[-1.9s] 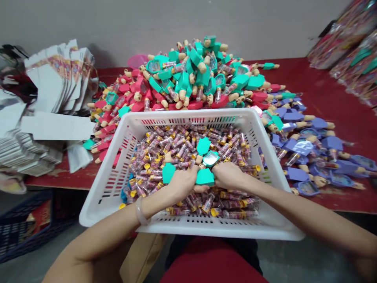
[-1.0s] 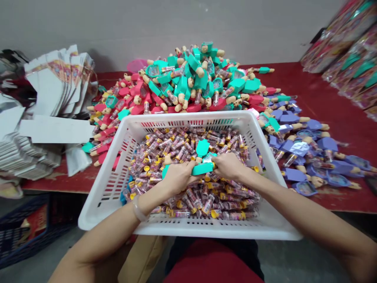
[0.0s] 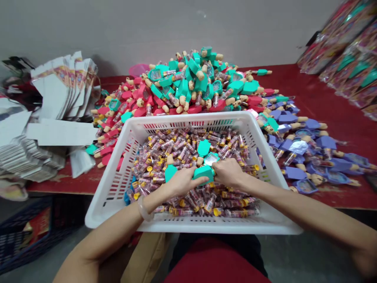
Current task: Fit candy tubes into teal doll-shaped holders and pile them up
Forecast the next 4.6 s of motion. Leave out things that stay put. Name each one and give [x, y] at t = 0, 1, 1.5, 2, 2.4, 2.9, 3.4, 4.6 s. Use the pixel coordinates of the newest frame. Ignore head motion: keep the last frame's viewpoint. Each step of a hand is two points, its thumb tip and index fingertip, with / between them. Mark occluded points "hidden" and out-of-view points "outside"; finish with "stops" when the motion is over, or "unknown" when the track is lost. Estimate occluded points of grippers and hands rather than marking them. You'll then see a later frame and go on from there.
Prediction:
teal doll-shaped holder: [210, 160] [210, 160] [210, 160] [210, 160] [210, 160] [203, 162] [202, 162] [189, 169]
teal doll-shaped holder: [204, 149] [204, 149] [204, 149] [204, 149] [207, 147] [196, 153] [187, 142] [208, 159]
candy tube with yellow cap: hidden hidden hidden hidden hidden hidden [220, 147] [208, 169]
left hand: [208, 179]/[197, 180] [207, 182]/[201, 178] [206, 184]/[199, 176] [198, 94]/[182, 66] [217, 170]/[211, 149] [199, 165]/[198, 159] [183, 146]/[191, 151] [198, 173]/[191, 172]
right hand: [214, 174]/[217, 172] [215, 173]/[216, 171] [216, 178]/[218, 176] [224, 142]/[225, 132] [228, 153]/[226, 150] [227, 169]/[221, 167] [222, 156]/[215, 149] [213, 169]/[203, 166]

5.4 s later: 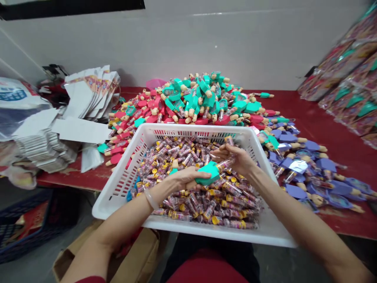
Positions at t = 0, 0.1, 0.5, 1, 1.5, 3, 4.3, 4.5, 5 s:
teal doll-shaped holder: [208, 174] [213, 184] [217, 171] hidden hidden hidden hidden hidden hidden
teal doll-shaped holder: [211, 168] [211, 168] [211, 168] [211, 168] [204, 159] [207, 178] [204, 179] [203, 177] [202, 174]
candy tube with yellow cap: [229, 144] [232, 146] [238, 151] [248, 140] [219, 154] [217, 177] [217, 179] [218, 175] [219, 174]
left hand: [214, 178]/[211, 182] [220, 184]/[219, 189] [216, 176]/[215, 165] [211, 110]/[202, 88] [208, 163]/[201, 160] [210, 175]/[206, 183] [204, 184]/[203, 175] [203, 183]/[203, 173] [198, 175]/[201, 168]
right hand: [224, 146]/[220, 151] [232, 141]/[224, 148] [240, 141]/[239, 151] [247, 136]/[239, 143] [222, 159]/[221, 152] [219, 174]/[220, 176] [213, 179]/[218, 186] [213, 173]/[221, 184] [212, 169]/[218, 178]

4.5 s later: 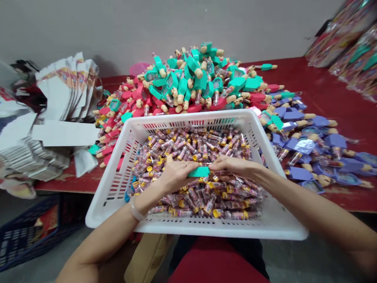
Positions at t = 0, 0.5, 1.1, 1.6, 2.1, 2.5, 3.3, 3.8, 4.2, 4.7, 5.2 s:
teal doll-shaped holder: [170, 174] [170, 175] [169, 178] [181, 156] [192, 167] [195, 176] [196, 184] [196, 186] [198, 186] [201, 184] [197, 175]
candy tube with yellow cap: hidden hidden hidden [203, 157] [209, 161] [211, 171] [211, 179] hidden hidden hidden [210, 174]
left hand: [199, 179]/[199, 168] [193, 171]/[197, 163] [175, 161]/[170, 157] [171, 144]/[173, 154] [194, 178]/[189, 175] [197, 182]/[189, 183] [198, 190]/[186, 190] [200, 191]/[189, 193] [203, 191]/[188, 193] [205, 191]/[194, 194] [189, 172]/[192, 164]
right hand: [208, 169]/[219, 178] [207, 164]/[215, 172] [199, 129]/[195, 126] [205, 162]/[203, 157] [207, 165]/[209, 162] [210, 169]/[210, 169] [211, 178]/[211, 177] [213, 182]/[214, 181] [214, 181]/[214, 180] [215, 180]/[214, 177] [205, 177]/[206, 169]

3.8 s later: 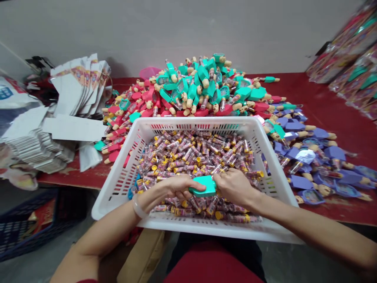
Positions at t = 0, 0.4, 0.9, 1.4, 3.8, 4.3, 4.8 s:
teal doll-shaped holder: [203, 186] [204, 186] [206, 185] [202, 176] hidden hidden hidden
left hand: [207, 190]/[194, 192] [209, 190]/[194, 192] [210, 191]/[199, 194] [194, 173]/[197, 166] outside outside outside
right hand: [218, 184]/[218, 183] [218, 183]/[218, 182] [219, 182]/[218, 179] [210, 179]/[211, 171] unknown

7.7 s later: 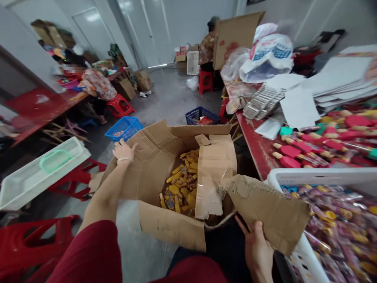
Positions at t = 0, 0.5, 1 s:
left hand: [137, 142]/[125, 141] [146, 143]/[144, 151] [171, 162]/[168, 153]
right hand: [257, 217]/[265, 208] [183, 194]/[183, 193] [194, 182]/[196, 186]

